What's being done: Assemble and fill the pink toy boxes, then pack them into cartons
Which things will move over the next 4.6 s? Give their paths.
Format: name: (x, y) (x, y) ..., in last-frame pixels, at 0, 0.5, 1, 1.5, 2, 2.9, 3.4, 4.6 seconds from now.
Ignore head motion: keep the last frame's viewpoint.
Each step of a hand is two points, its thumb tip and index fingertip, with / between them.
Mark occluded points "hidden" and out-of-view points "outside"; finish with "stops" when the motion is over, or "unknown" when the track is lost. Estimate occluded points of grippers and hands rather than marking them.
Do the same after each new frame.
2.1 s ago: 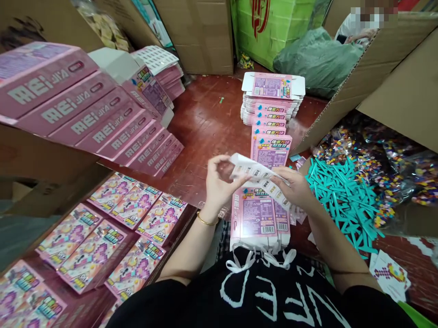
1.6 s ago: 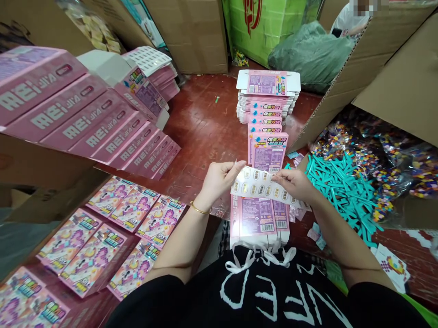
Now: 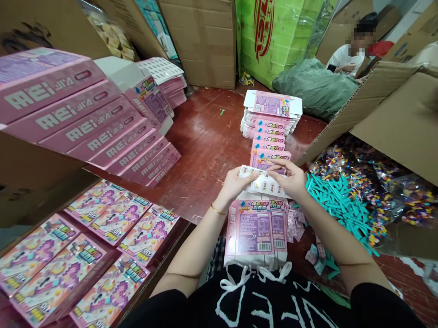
white sticker sheet: (264, 183) (271, 190) (271, 190) (270, 188) (266, 187) (267, 191) (261, 197) (260, 193)
left hand: (260, 174)/(254, 173) (260, 180)/(255, 178) (258, 180)/(253, 179) (256, 178)/(252, 178) (255, 174)/(255, 178) (248, 171)/(248, 180) (238, 176)/(238, 185) (238, 175)/(240, 184)
right hand: (270, 169)/(271, 157) (274, 153)/(276, 138) (269, 141)/(272, 141) (274, 139)/(276, 131) (264, 175)/(262, 175) (262, 165)/(267, 148) (271, 133)/(271, 121) (259, 130)/(259, 134)

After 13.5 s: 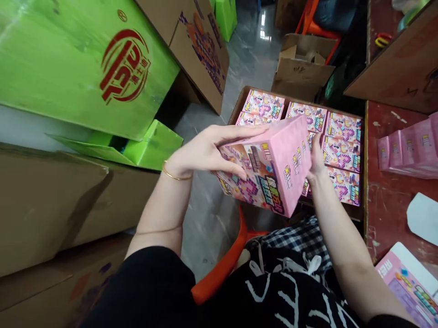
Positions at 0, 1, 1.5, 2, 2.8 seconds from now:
stack of pink toy boxes: (267, 167) (238, 164) (234, 166) (240, 161) (240, 161)
pink toy box: hidden hidden (236, 161) (300, 173) (284, 174)
left hand: (246, 179)/(256, 135) (255, 158)/(257, 151) (232, 155)/(220, 143) (277, 186)/(280, 167) (255, 176)/(245, 149)

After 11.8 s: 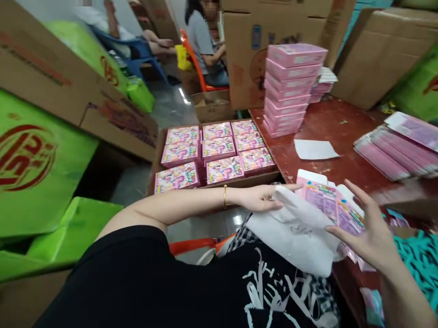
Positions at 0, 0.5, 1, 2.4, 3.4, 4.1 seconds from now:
pink toy box: (224, 169) (224, 169) hidden (184, 175) (222, 174) (242, 157)
white paper marked 413: (296, 230) (246, 176) (226, 162) (218, 173) (207, 168) (211, 176)
left hand: (294, 214)/(309, 195) (231, 159)/(235, 158) (206, 160)/(209, 164) (185, 173)/(182, 160) (204, 176)/(197, 160) (193, 164)/(195, 166)
right hand: (319, 231)/(332, 192) (255, 165)/(258, 165) (247, 146)/(247, 147) (221, 158)/(226, 159) (230, 185)/(216, 164) (246, 170)/(243, 141)

